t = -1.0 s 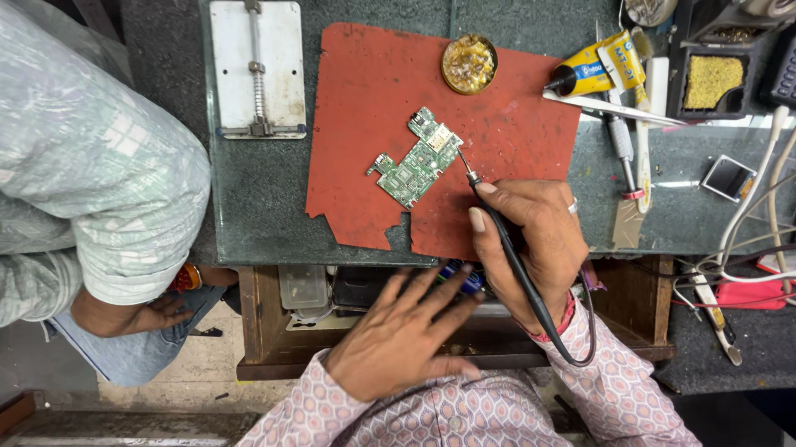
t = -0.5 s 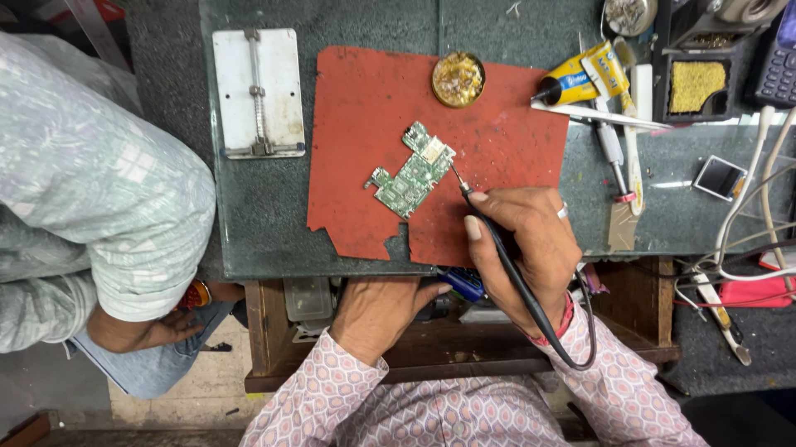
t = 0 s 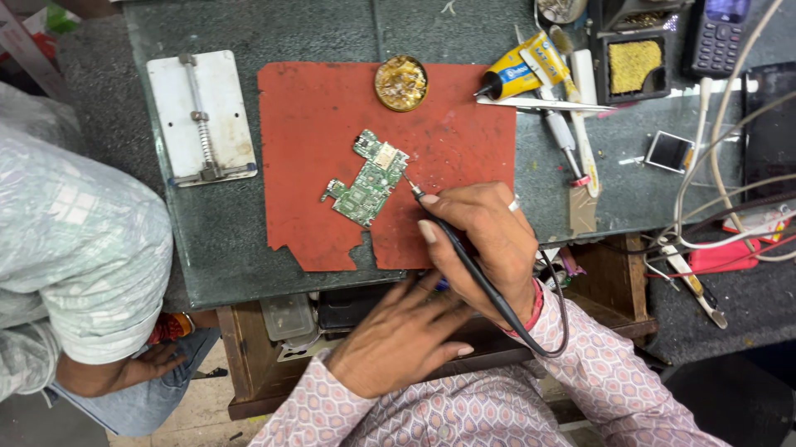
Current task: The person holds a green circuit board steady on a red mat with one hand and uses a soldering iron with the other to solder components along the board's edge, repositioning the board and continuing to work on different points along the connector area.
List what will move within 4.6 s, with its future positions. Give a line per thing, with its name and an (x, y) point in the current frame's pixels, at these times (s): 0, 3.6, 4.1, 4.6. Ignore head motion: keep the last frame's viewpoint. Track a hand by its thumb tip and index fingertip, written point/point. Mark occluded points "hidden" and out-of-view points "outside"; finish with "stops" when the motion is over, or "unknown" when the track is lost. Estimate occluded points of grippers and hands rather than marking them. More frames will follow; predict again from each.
black soldering iron: (471, 267) (489, 251) (496, 236) (491, 251)
right hand: (428, 221)/(436, 205) (457, 204)/(466, 190) (459, 190)/(462, 168) (447, 202)/(459, 190)

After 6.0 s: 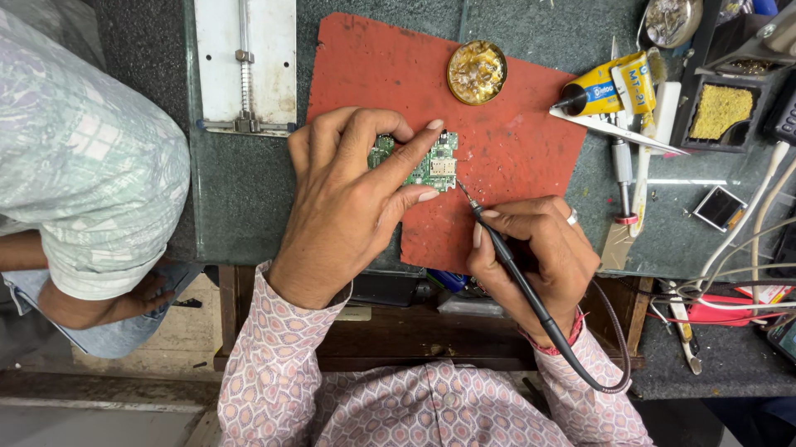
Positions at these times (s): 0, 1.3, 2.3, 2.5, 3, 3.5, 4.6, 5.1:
green circuit board: (417, 163) (412, 151) (411, 143) (411, 144) (415, 152) stops
black soldering iron: (516, 273) (514, 265) (512, 259) (511, 262) (515, 272) (497, 272) stops
left hand: (431, 196)/(440, 129) (422, 184)/(429, 114) (430, 178)/(436, 105) (430, 179)/(434, 109) (433, 183)/(427, 112) (434, 175)/(430, 92) (429, 169)/(428, 98) (428, 169)/(430, 98)
right hand: (482, 229)/(498, 221) (475, 215)/(490, 210) (475, 207)/(489, 208) (475, 211)/(486, 208) (482, 219)/(501, 213) (469, 215)/(486, 209) (463, 210)/(479, 203) (464, 210)/(480, 203)

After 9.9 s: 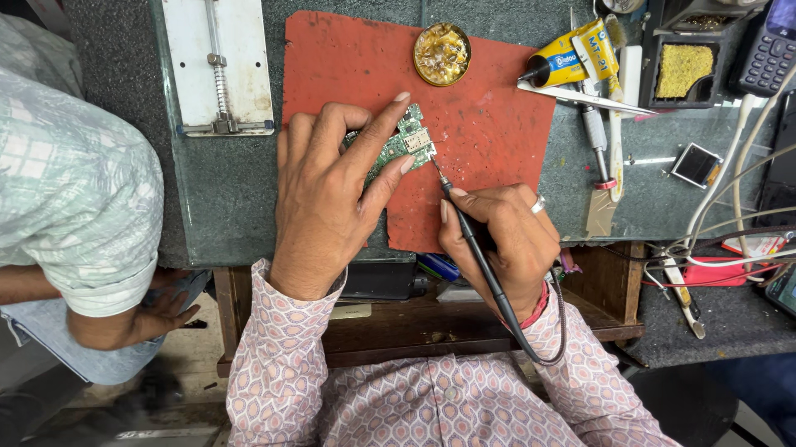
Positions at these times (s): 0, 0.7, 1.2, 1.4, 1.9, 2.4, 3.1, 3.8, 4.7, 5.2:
black soldering iron: (478, 255) (480, 256) (479, 255) (476, 255) (478, 256) (477, 254) (495, 253) (517, 244) stops
left hand: (408, 166)/(404, 95) (409, 166)/(402, 96) (409, 166)/(402, 96) (409, 165)/(402, 94) (409, 166)/(402, 96) (409, 165)/(402, 94) (410, 164)/(404, 93) (409, 160)/(426, 96) stops
right hand: (447, 204)/(460, 198) (447, 205)/(462, 196) (448, 204)/(462, 198) (445, 205)/(456, 201) (444, 203)/(456, 200) (444, 203)/(456, 197) (459, 199)/(473, 192) (472, 207)/(483, 190) stops

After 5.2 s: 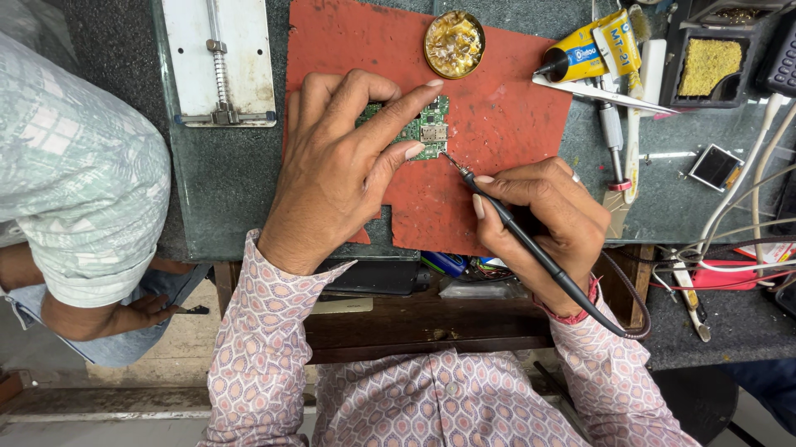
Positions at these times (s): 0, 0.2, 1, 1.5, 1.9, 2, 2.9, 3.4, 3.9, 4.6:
left hand: (416, 155)/(435, 85) (418, 152)/(437, 82) (414, 153)/(436, 84) (417, 152)/(436, 82) (417, 151)/(436, 80) (416, 152)/(435, 82) (417, 155)/(436, 84) (419, 160)/(420, 89) (421, 162)/(419, 96) (420, 159)/(424, 88)

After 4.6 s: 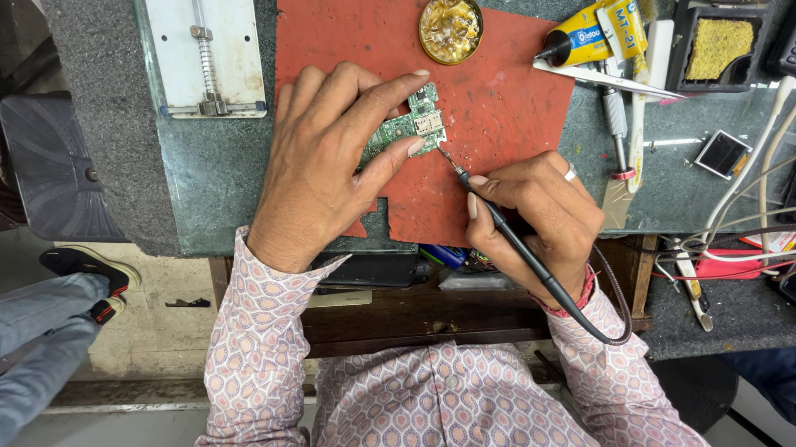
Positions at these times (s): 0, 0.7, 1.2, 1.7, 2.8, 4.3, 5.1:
right hand: (478, 195)/(483, 187) (473, 194)/(481, 184) (477, 192)/(485, 185) (480, 192)/(488, 185) (479, 188)/(485, 175) stops

